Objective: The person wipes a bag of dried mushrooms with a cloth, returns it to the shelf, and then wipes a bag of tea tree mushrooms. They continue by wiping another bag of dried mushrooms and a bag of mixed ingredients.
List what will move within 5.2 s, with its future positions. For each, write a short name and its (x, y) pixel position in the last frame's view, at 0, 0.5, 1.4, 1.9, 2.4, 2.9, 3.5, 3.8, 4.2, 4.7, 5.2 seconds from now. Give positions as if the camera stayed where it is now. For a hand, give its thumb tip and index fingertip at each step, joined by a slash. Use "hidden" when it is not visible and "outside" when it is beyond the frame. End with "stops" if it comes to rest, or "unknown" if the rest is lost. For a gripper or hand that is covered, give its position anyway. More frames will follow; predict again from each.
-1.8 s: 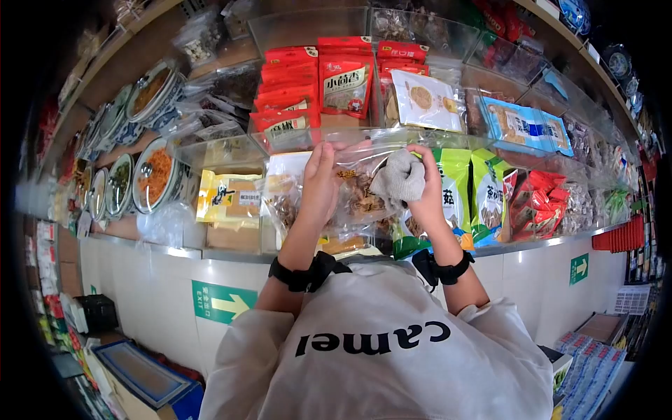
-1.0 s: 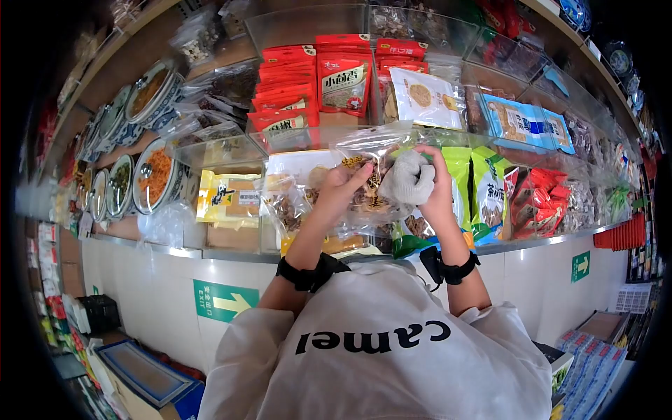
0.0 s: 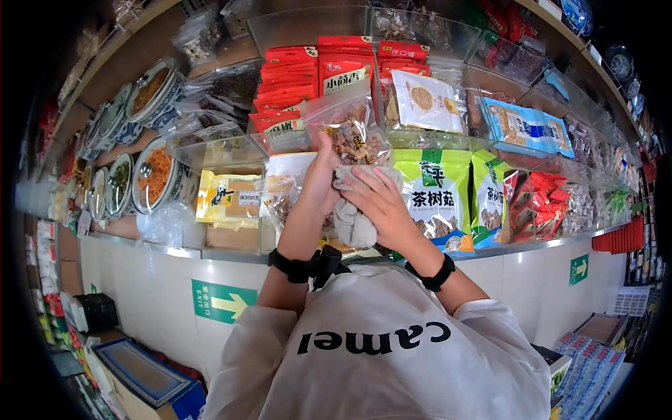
grey cloth: (357, 215) (375, 211) (388, 170) (377, 178) (420, 150) (404, 162) (434, 160) (449, 175) (430, 195) stops
clear zip bag of dried mushrooms: (350, 136) (331, 144) (340, 140) (341, 138) (348, 149) (362, 170) (319, 164) (266, 168) (273, 167) (320, 160) (322, 57)
left hand: (323, 126)/(355, 129) (328, 135)/(331, 131) (339, 140)/(346, 136) (329, 137)/(336, 133) (350, 150)/(351, 162) (378, 164)/(368, 151) (304, 150)/(307, 146) (251, 160)/(247, 155) (265, 159)/(255, 152) (315, 149)/(305, 133) (325, 47)/(319, 38)
right hand: (360, 213)/(347, 190) (377, 199)/(377, 173) (381, 172)/(392, 145) (366, 186)/(375, 153) (411, 152)/(428, 128) (393, 162)/(405, 128) (427, 162)/(444, 137) (447, 180)/(462, 155) (432, 211)/(440, 170) (384, 182)/(389, 138) (360, 52)/(363, 41)

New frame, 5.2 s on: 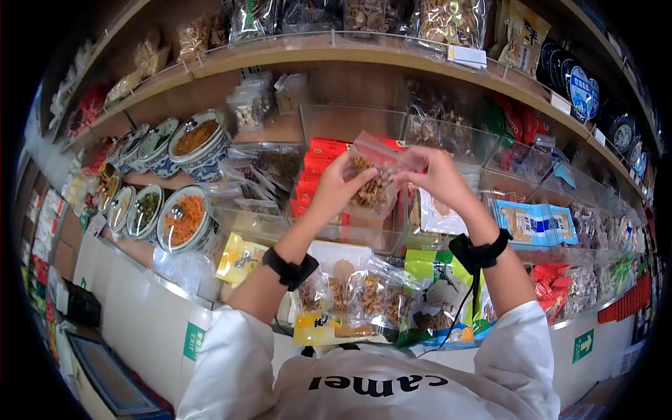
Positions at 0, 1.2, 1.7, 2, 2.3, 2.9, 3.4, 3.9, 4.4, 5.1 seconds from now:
clear zip bag of dried mushrooms: (372, 178) (335, 87) (332, 90) (332, 93) (332, 90) (330, 88) stops
clear zip bag of dried mushrooms: (372, 294) (372, 294) (372, 294) (372, 294) (372, 294) (372, 294) (372, 294) (372, 294) (369, 278) (328, 154)
left hand: (374, 167)/(369, 155) (329, 79)/(322, 67) (318, 82)/(324, 74) (320, 82)/(328, 79) (320, 83)/(329, 81) (319, 83)/(328, 80) (314, 95)/(323, 90) (340, 260)/(348, 252) (352, 268)/(352, 249) (312, 158)/(305, 159)
right hand: (401, 176)/(404, 165) (349, 80)/(348, 74) (342, 78)/(338, 73) (341, 78)/(340, 75) (337, 73)/(336, 69) (327, 64)/(326, 58) (336, 90)/(331, 83) (376, 256)/(375, 241) (381, 259)/(381, 256) (359, 154)/(357, 131)

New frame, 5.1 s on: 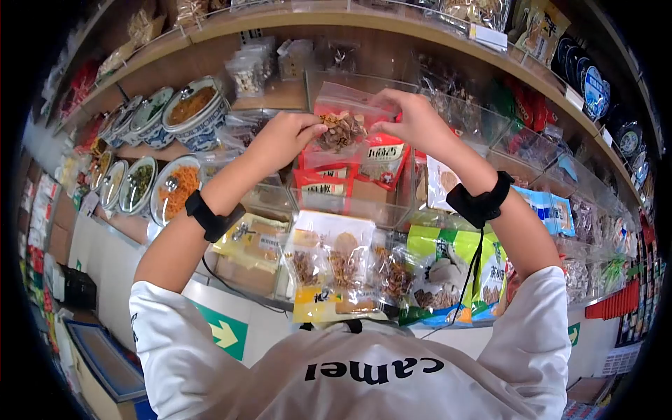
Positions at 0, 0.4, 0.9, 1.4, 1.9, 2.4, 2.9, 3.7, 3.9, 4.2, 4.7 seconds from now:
clear zip bag of dried mushrooms: (343, 123) (342, 51) (342, 55) (343, 66) stops
left hand: (326, 126)/(316, 127) (323, 45)/(322, 42) (330, 50)/(325, 49) (328, 46)/(326, 39) (323, 59)/(329, 44) (324, 60)/(333, 48) (326, 59)/(334, 51) (309, 52)/(312, 47) (302, 72)/(303, 57) (315, 160)/(325, 134) (324, 244)/(326, 234)
right hand: (377, 125)/(376, 99) (367, 48)/(371, 43) (364, 47)/(354, 43) (350, 48)/(349, 49) (354, 48)/(356, 51) (355, 48)/(358, 49) (350, 49)/(354, 49) (349, 57)/(361, 36) (348, 55)/(358, 44) (363, 118)/(352, 92) (370, 247)/(365, 239)

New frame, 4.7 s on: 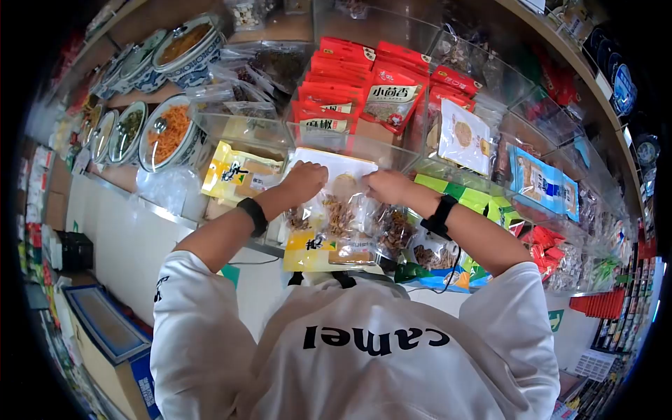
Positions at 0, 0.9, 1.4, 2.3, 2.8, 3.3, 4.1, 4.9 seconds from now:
clear zip bag of dried mushrooms: (339, 210) outside outside outside outside outside outside hidden
clear zip bag of dried mushrooms: (298, 216) (298, 216) (298, 216) (298, 216) (298, 216) (298, 216) (295, 174) outside
left hand: (321, 186)/(324, 176) outside outside outside outside (297, 174)/(309, 144) (281, 150)/(279, 146) outside
right hand: (372, 194)/(367, 184) outside outside outside outside (348, 136)/(339, 118) (321, 179)/(316, 156) outside

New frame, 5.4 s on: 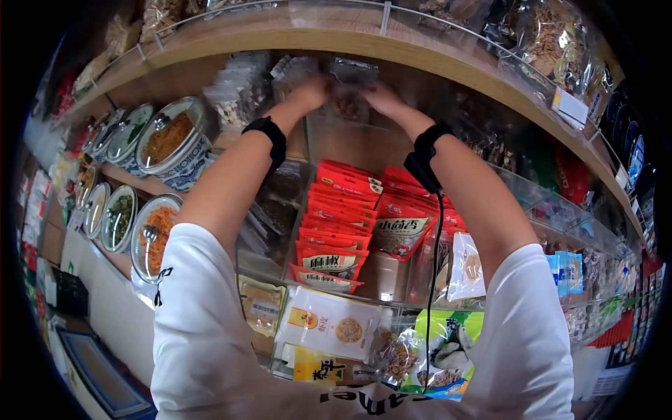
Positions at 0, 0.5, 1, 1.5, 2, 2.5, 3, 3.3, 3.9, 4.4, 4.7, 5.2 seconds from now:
clear zip bag of dried mushrooms: (352, 92) (353, 94) (352, 94) (357, 112) (357, 112) (357, 112) hidden hidden hidden hidden hidden hidden
clear zip bag of dried mushrooms: (398, 358) (398, 358) (398, 358) (398, 358) (398, 358) (403, 349) (405, 195) (366, 107) (347, 114) (345, 113) (347, 112) (349, 121)
left hand: (335, 86)/(337, 83) (334, 85)/(341, 75) (326, 80)/(333, 57) (400, 211)/(423, 193) (394, 338)/(399, 320) (393, 345)/(388, 334) (354, 161)/(358, 142) (336, 81)/(335, 71) (324, 96)/(321, 88) (325, 87)/(328, 86) (327, 89)/(329, 82) (321, 90)/(323, 65)
right hand: (358, 91)/(361, 93) (357, 88)/(365, 87) (363, 88)/(378, 65) (409, 259)/(418, 244) (408, 358)/(412, 330) (418, 345)/(421, 335) (457, 180)/(445, 164) (406, 95)/(395, 81) (362, 97)/(363, 99) (365, 93)/(363, 94) (362, 100)/(366, 96) (365, 99)/(386, 80)

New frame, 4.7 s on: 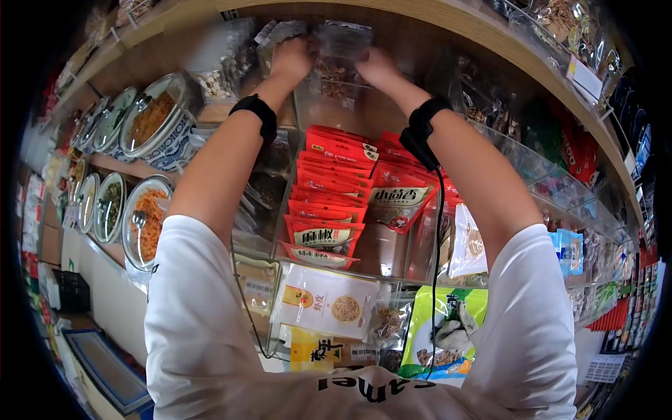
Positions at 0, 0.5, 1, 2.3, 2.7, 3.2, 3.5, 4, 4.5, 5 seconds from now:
clear zip bag of mixed dried ingredients: (388, 321) (388, 321) (388, 321) (378, 293) (374, 126) (345, 72) (334, 84) (331, 93) stops
left hand: (316, 51)/(317, 43) (308, 51)/(309, 24) (370, 306)/(381, 301) (359, 300)/(354, 290) (342, 66)/(338, 37) (326, 41)/(326, 37) (317, 54)/(310, 48) (309, 64)/(309, 60) (303, 65)/(305, 45) (291, 66)/(302, 45)
right hand: (354, 61)/(359, 57) (358, 59)/(380, 39) (402, 303)/(401, 276) (432, 289)/(430, 266) (420, 88)/(406, 79) (370, 48)/(376, 50) (350, 62)/(360, 64) (352, 70)/(361, 71) (351, 68)/(369, 75) (358, 64)/(377, 67)

